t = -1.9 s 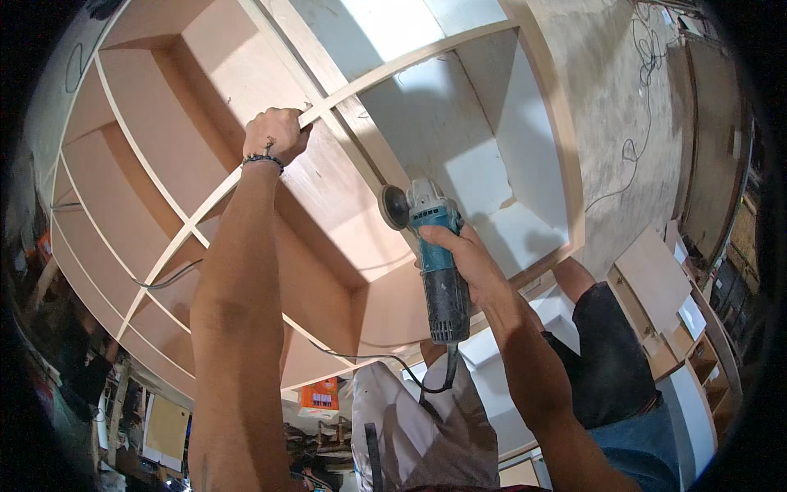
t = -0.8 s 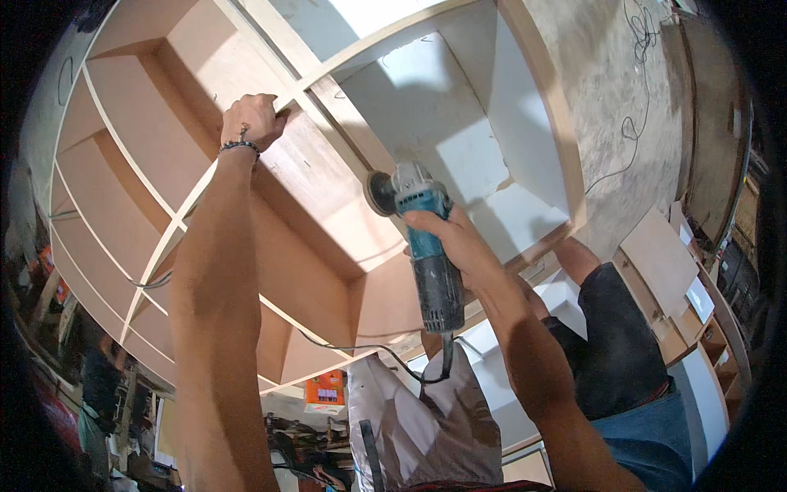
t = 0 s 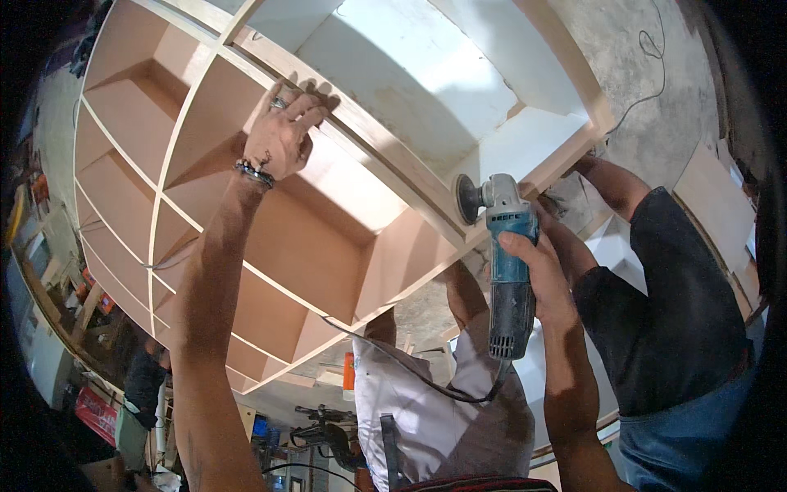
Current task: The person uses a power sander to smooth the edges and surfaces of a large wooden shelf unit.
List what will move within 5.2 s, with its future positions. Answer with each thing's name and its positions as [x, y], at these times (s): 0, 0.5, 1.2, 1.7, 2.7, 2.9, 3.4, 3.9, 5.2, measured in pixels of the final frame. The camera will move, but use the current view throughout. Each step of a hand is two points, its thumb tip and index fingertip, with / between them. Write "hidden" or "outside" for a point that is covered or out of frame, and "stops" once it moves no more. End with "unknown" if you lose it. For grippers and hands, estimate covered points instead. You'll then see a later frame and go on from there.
teal angle grinder sander: [510, 252] [453, 193] [351, 119] [403, 164] [538, 266] [534, 259] [481, 250] [479, 253] [533, 246]
left hand: [303, 131]/[335, 99] [244, 111]/[237, 56] [239, 121]/[246, 63] [238, 115]/[247, 60] [384, 200]/[413, 184] [385, 199]/[418, 179] [299, 107]/[304, 93] [295, 109]/[300, 90] [350, 159]/[382, 136]
right hand: [504, 232]/[497, 230] [423, 156]/[428, 163] [305, 87]/[320, 103] [364, 133]/[375, 148] [536, 243]/[525, 241] [528, 234]/[518, 233] [465, 225]/[465, 226] [464, 232]/[462, 227] [533, 218]/[519, 218]

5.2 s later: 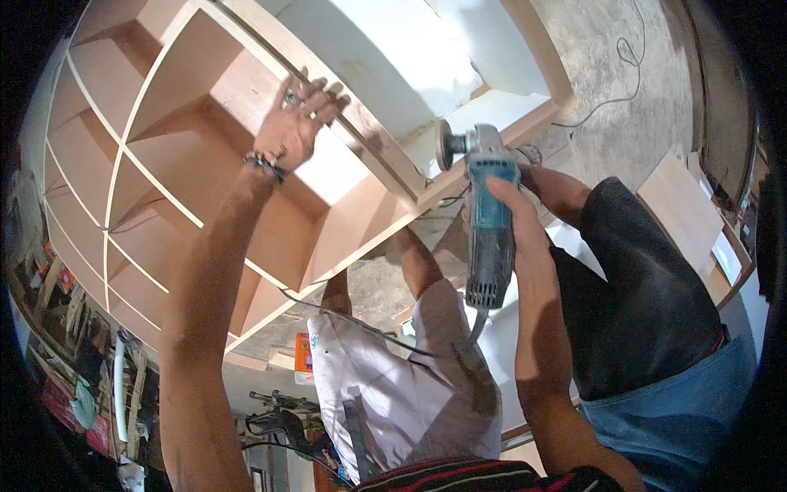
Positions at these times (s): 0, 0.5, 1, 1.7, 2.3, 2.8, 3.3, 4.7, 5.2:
teal angle grinder sander: [491, 209] [504, 249] [479, 233] [481, 224] [470, 222] [492, 214] [499, 237] [437, 215] [363, 133]
left hand: [311, 118]/[345, 97] [383, 196]/[402, 186] [381, 167]/[377, 151] [405, 203]/[409, 201] [400, 203]/[407, 204] [403, 198]/[409, 171] [375, 166]/[397, 156] [313, 180]/[290, 155] [352, 204]/[328, 177]
right hand: [492, 179]/[477, 183] [502, 224]/[490, 226] [474, 201]/[463, 221] [471, 195]/[461, 205] [457, 192]/[446, 205] [489, 174]/[467, 184] [503, 210]/[485, 214] [422, 186]/[418, 193] [333, 91]/[337, 111]

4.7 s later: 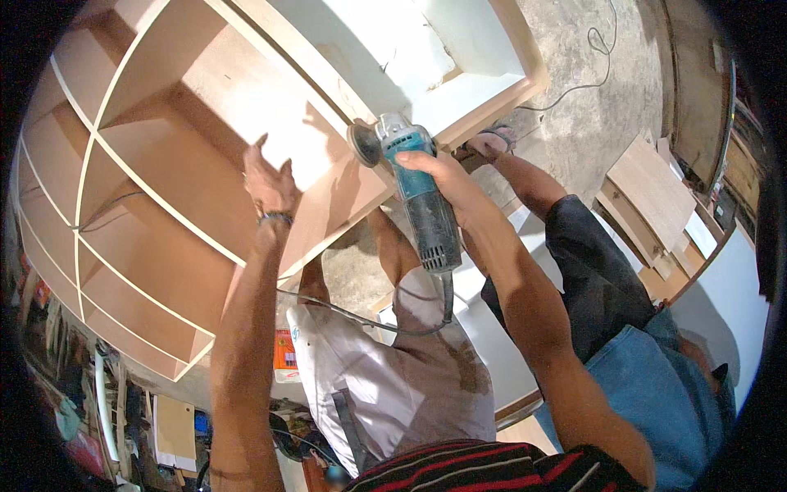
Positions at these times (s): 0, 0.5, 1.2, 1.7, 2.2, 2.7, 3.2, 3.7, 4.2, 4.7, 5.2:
teal angle grinder sander: [418, 184] [344, 101] [497, 242] [511, 259] [470, 277] [396, 353] [346, 376] [397, 372] [356, 487] outside hidden
black power cord: [350, 315] [350, 315] [350, 315] [350, 315] [294, 315] [210, 298] [248, 272] [168, 407] [188, 474] [196, 406] [174, 326]
left hand: [288, 160]/[265, 134] [328, 184]/[303, 157] [337, 155]/[355, 141] [353, 206]/[363, 177] [258, 258]/[255, 260] [208, 206]/[197, 202] [302, 291]/[274, 270] [136, 406]/[122, 398] outside [174, 405]/[164, 395] [115, 306]/[91, 294]
right hand: [402, 154]/[398, 164] [317, 58]/[317, 82] [507, 220]/[486, 221] [525, 240]/[504, 244] [476, 265]/[455, 267] [395, 328]/[388, 317] [344, 363]/[335, 358] [400, 360]/[383, 346] outside/[338, 477] unknown

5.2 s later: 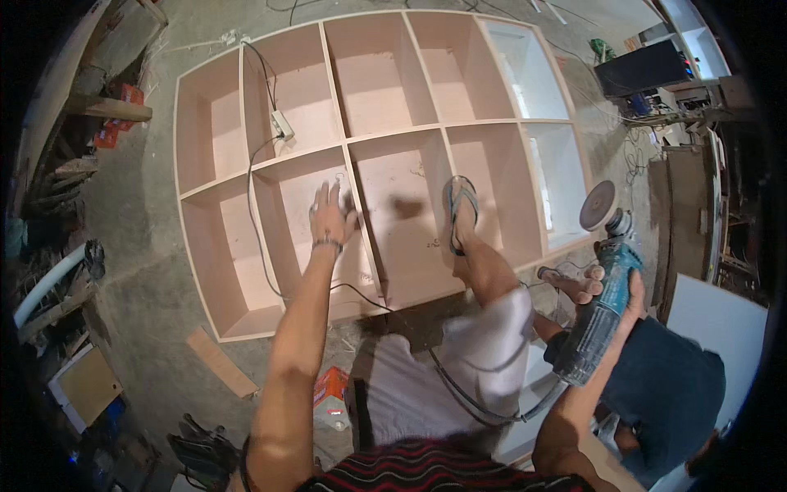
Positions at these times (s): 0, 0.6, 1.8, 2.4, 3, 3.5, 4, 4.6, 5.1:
teal angle grinder sander: [605, 295] [487, 168] [384, 125] [379, 124] [398, 125] [410, 122] [384, 123] [386, 124] [424, 117]
left hand: [353, 215]/[336, 185] [360, 140]/[356, 135] [313, 130]/[309, 145] stops
right hand: [635, 269]/[603, 255] [487, 146]/[481, 158] [362, 124]/[381, 122] [357, 123]/[377, 123] [375, 122]/[393, 123] [389, 117]/[406, 121] [362, 120]/[385, 123] [363, 122]/[385, 125] [401, 113]/[415, 120]

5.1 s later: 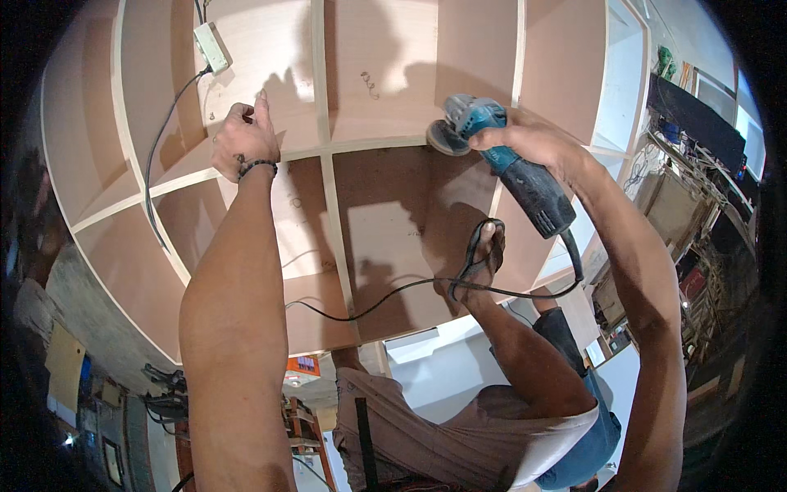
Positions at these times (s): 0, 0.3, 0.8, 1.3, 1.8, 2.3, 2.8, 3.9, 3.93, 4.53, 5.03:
teal angle grinder sander: [507, 160] [485, 159] [428, 161] [427, 162] [496, 160] [573, 248] [580, 289] [547, 164] [544, 164] [541, 171] [515, 169]
left hand: [264, 96]/[251, 116] [265, 95]/[252, 115] [265, 97]/[254, 115] [266, 96]/[254, 115] [266, 95]/[252, 116] [262, 89]/[235, 90] [400, 123]/[400, 119] [321, 83]/[273, 95] [321, 83]/[273, 96] [321, 83]/[276, 101] [324, 85]/[279, 100]
right hand: [472, 145]/[478, 134] [446, 144]/[460, 129] [377, 151]/[409, 144] [378, 152]/[405, 149] [462, 147]/[473, 132] [578, 220]/[561, 216] [593, 269]/[577, 258] [523, 143]/[521, 135] [523, 145]/[521, 136] [518, 157]/[518, 143] [486, 151]/[499, 156]

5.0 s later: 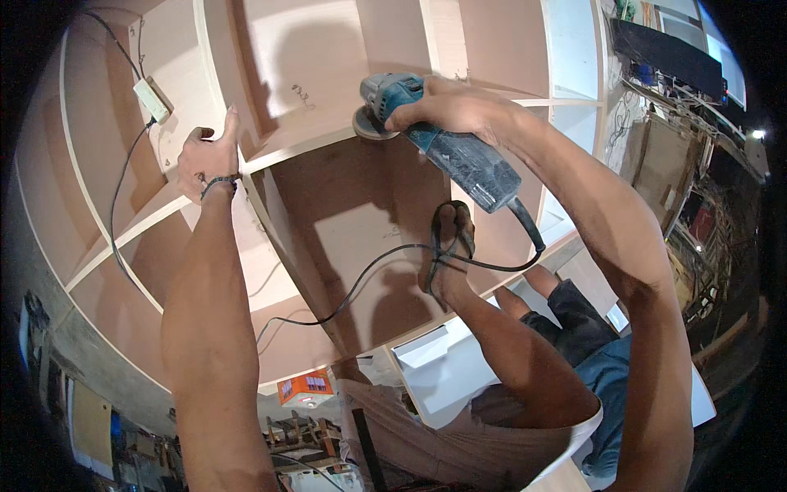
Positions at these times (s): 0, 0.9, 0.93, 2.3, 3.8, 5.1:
teal angle grinder sander: [438, 138] [465, 134] [467, 134] [470, 154] [605, 314] [530, 218]
left hand: [236, 110]/[206, 135] [236, 113]/[207, 137] [236, 113]/[207, 136] [238, 117]/[205, 130] [379, 110]/[388, 100] [232, 114]/[208, 130]
right hand: [392, 126]/[420, 129] [421, 121]/[443, 122] [422, 120]/[444, 120] [437, 130]/[430, 119] [627, 296]/[601, 276] [508, 198]/[502, 170]

